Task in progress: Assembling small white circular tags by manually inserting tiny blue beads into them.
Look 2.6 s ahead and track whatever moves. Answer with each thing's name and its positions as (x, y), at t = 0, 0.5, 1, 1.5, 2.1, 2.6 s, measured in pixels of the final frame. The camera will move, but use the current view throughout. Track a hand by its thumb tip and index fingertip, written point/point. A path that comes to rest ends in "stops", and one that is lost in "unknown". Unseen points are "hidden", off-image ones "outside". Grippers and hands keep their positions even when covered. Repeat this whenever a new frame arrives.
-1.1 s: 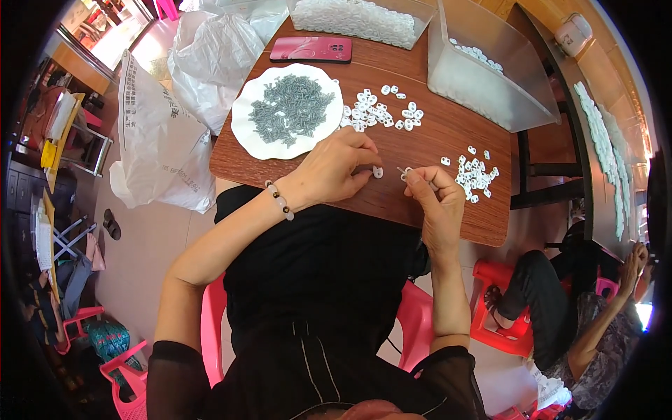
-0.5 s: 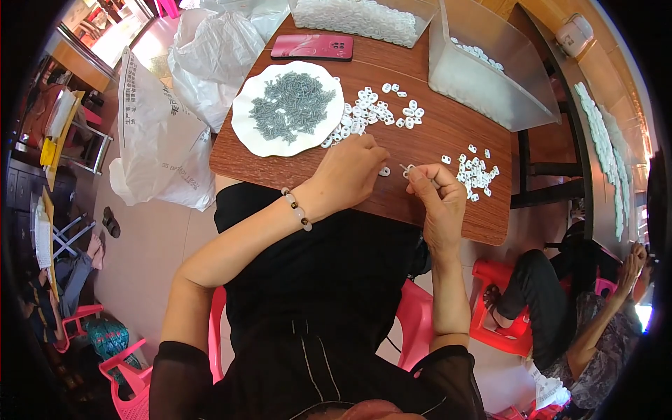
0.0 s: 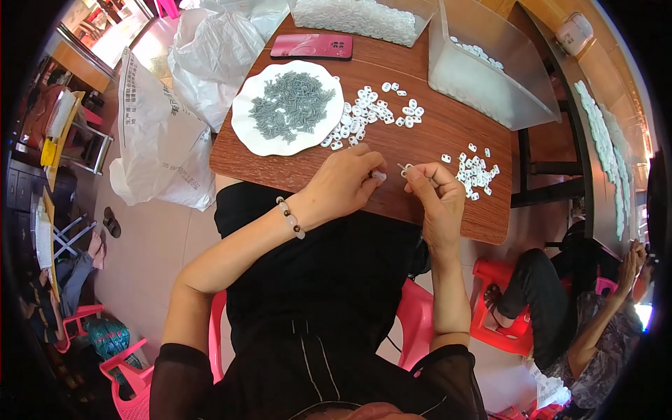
white oval plastic tag: (379, 175) (381, 174) (389, 173) (385, 178) (359, 188) (362, 191)
white tag with gray-blue pin: (406, 170) (409, 168) (411, 165) (410, 174) (375, 198) (375, 197)
left hand: (375, 182)/(380, 172) (373, 179)/(375, 170) (388, 176)/(382, 169) (383, 179)/(384, 169) (351, 186)/(360, 185) (354, 188)/(361, 188)

